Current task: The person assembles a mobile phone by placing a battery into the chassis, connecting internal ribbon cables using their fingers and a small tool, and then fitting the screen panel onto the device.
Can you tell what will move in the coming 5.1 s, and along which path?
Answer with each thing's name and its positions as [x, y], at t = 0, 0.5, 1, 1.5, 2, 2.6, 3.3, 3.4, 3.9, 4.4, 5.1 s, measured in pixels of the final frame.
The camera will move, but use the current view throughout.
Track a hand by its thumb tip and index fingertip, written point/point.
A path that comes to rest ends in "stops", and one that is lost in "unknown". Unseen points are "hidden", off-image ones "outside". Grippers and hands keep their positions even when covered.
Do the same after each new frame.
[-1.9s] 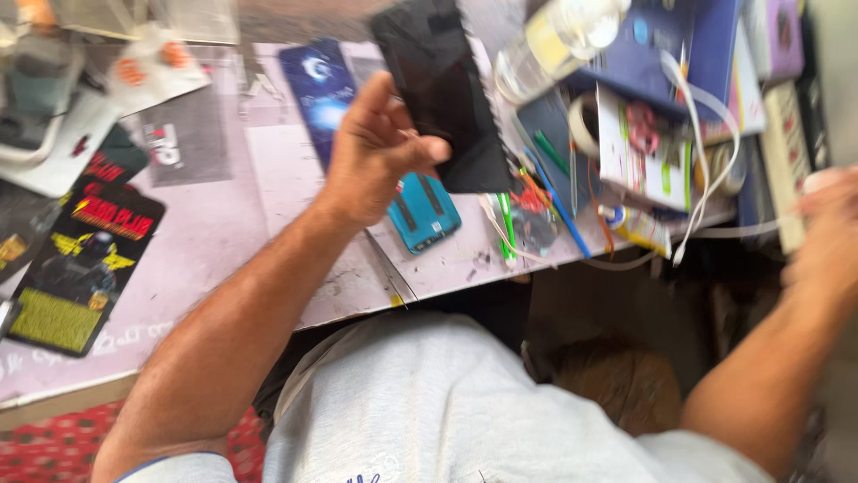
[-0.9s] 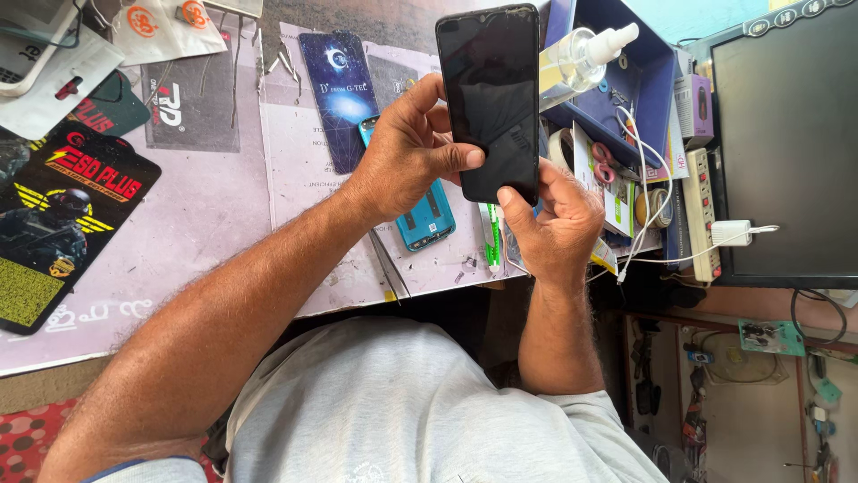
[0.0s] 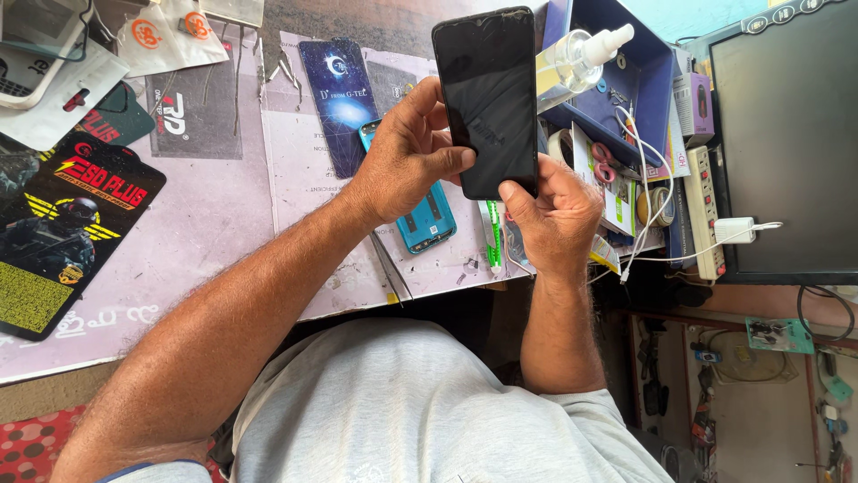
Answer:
opened black smartphone: [488, 103] [486, 108] [483, 111] [484, 112] [480, 117] [479, 120] [474, 118] [467, 113] [392, 106] [389, 105] [393, 98]
left hand: [470, 154]/[473, 91] [467, 159]/[471, 96] [467, 161]/[468, 104] [466, 162]/[469, 108] [466, 165]/[467, 109] [467, 166]/[466, 111] [461, 163]/[460, 110] [462, 157]/[451, 98] [440, 151]/[415, 61] [438, 155]/[417, 69] [446, 164]/[417, 71]
right hand: [505, 182]/[515, 157] [503, 187]/[512, 163] [501, 189]/[509, 162] [501, 190]/[508, 164] [500, 194]/[507, 166] [498, 195]/[507, 169] [494, 192]/[502, 166] [490, 185]/[502, 156] [447, 196]/[474, 158] [447, 182]/[463, 169] [449, 178]/[464, 170]

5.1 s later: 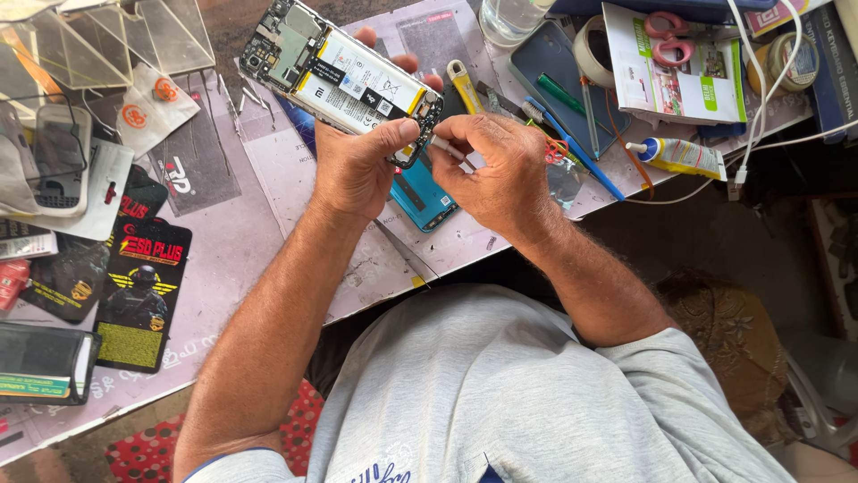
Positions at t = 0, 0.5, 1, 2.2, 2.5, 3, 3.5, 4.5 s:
opened black smartphone: [341, 81] [339, 77] [337, 77] [336, 62] [317, 54] [275, 110] [250, 190] [264, 206]
white charging cable: [670, 201] [675, 199] [674, 204] [768, 75] [744, 81] stops
left hand: [415, 134]/[368, 36] [417, 128]/[360, 43] [414, 131]/[356, 45] [396, 96]/[360, 36] [371, 79]/[329, 14] [315, 146]/[287, 78] [203, 191]/[270, 147] [277, 207]/[277, 192]
right hand: [430, 146]/[440, 133] [424, 143]/[438, 130] [424, 138]/[436, 131] outside [602, 71]/[616, 43] [490, 157]/[494, 144] [437, 182]/[444, 160] [504, 176]/[514, 159]

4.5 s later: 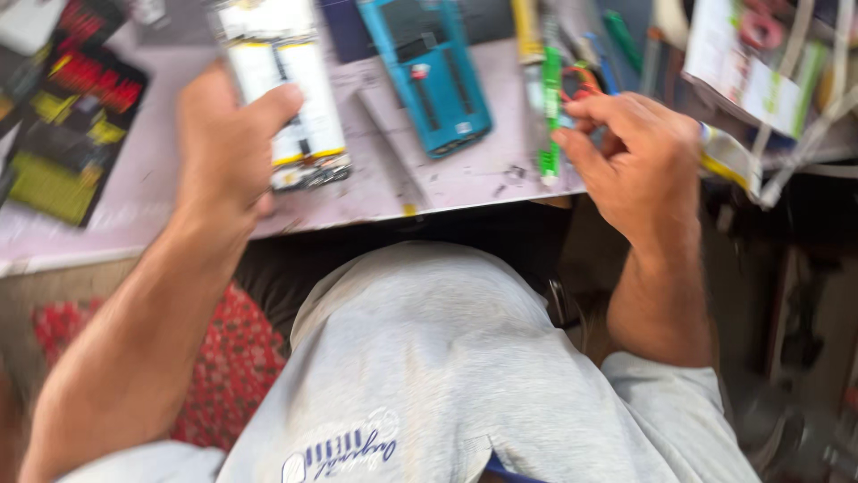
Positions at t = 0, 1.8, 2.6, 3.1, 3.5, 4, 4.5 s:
opened black smartphone: [282, 83] [304, 129] stops
black folding card wallet: hidden hidden [199, 192] [121, 212] [151, 201] [139, 210] [77, 227]
left hand: [293, 93]/[295, 77] [101, 98]/[13, 49] [226, 185]/[221, 86] [79, 230]/[164, 116] [87, 204]/[233, 159] [105, 168]/[227, 127] [82, 194]/[160, 132]
right hand: [558, 131]/[577, 114] [490, 108]/[496, 72] [282, 250]/[247, 137] [249, 159]/[250, 114] [243, 70]/[225, 50] [177, 124]/[146, 52] [188, 216]/[170, 189]

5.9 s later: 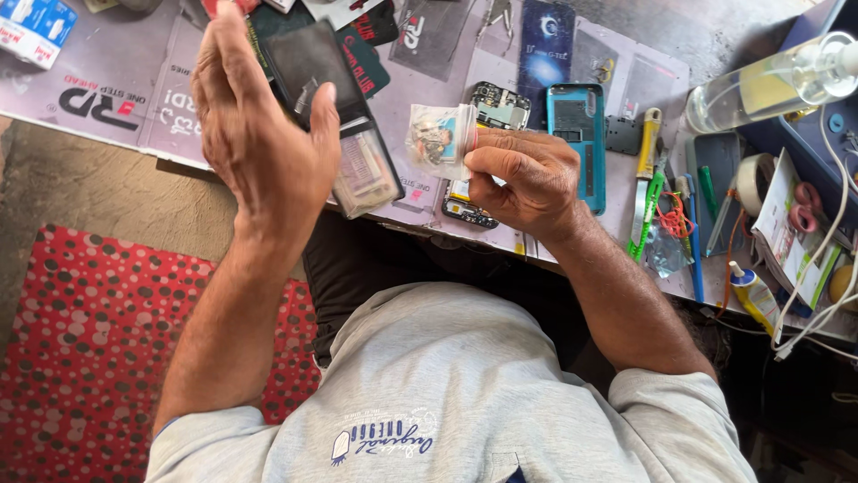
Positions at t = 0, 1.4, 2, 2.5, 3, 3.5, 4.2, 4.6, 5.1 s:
small clear zip bag: [440, 140] [424, 128] [432, 132] [434, 133] [432, 134] [427, 133] [403, 122] [413, 123] [405, 130]
small metal phone part: hidden hidden hidden hidden hidden hidden [497, 104] [639, 32] [643, 58]
left hand: [351, 101]/[263, 40] [420, 139]/[406, 113] [429, 135]/[427, 116] [427, 140]/[438, 117] [424, 139]/[438, 121] [423, 142]/[430, 122] [396, 127]/[399, 110] [412, 134]/[403, 102] [420, 142]/[406, 127]
right hand: [475, 158]/[473, 159] [464, 152]/[460, 138] [450, 150]/[447, 127] [450, 150]/[453, 127] [446, 151]/[453, 127] [445, 141]/[449, 134] [507, 106]/[505, 94] [656, 18]/[655, 10] [419, 138]/[424, 122]

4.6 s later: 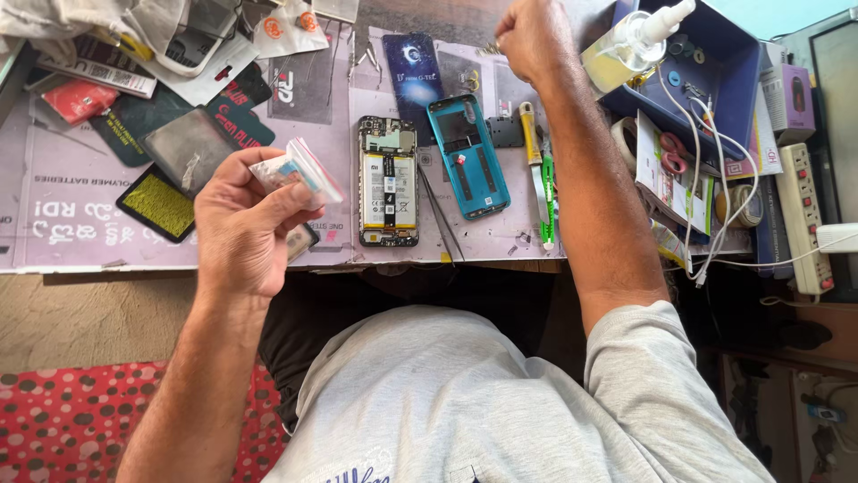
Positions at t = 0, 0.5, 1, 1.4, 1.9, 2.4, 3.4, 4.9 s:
black folding card wallet: [208, 168] [208, 168] [208, 168] [241, 218] [234, 201] [246, 209] [253, 182] hidden
small clear zip bag: [298, 174] [290, 183] [322, 161] [324, 176] [288, 183] [247, 189] [228, 171] hidden
small metal phone part: [491, 48] [505, 64] stops
left hand: [299, 185]/[283, 157] [309, 190]/[292, 179] [202, 194]/[238, 136] [204, 214]/[264, 164] [223, 223]/[218, 173] [229, 177]/[221, 183] [234, 199]/[162, 138] [166, 166]/[163, 125]
right hand: [505, 33]/[502, 27] [305, 188]/[306, 171] [340, 153]/[339, 138] [335, 178]/[326, 160] [298, 182]/[302, 170] [251, 170]/[262, 162] [303, 210]/[317, 144] [453, 208]/[458, 185]

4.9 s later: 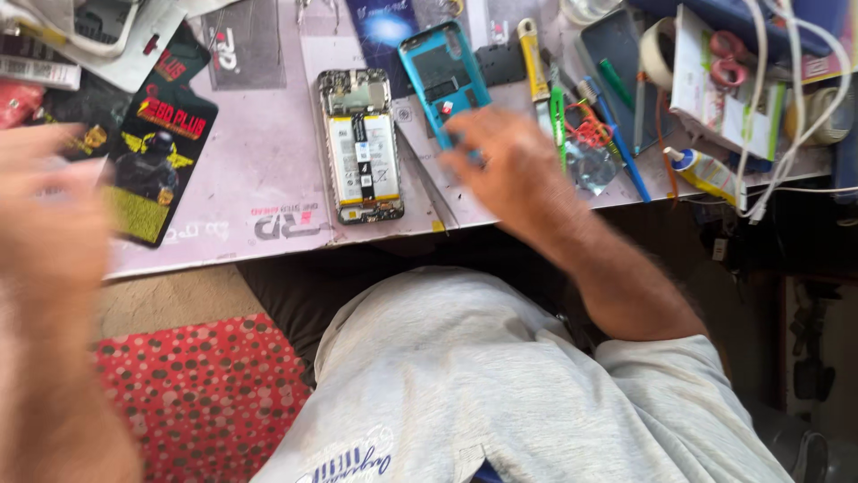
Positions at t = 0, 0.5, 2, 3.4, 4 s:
opened black smartphone: [359, 145] [359, 145] [359, 145] [345, 142] [331, 98]
metal tweezers: [426, 181] [426, 181] [426, 181] [426, 181] [432, 138]
left hand: [81, 164]/[61, 115] [338, 152]/[292, 94] [336, 85]/[313, 68] [341, 143]/[315, 130] [298, 85]/[331, 48]
right hand: [442, 158]/[446, 127] [380, 178]/[389, 156] [400, 214]/[403, 197] [379, 217]/[367, 198] [432, 183]/[431, 164]

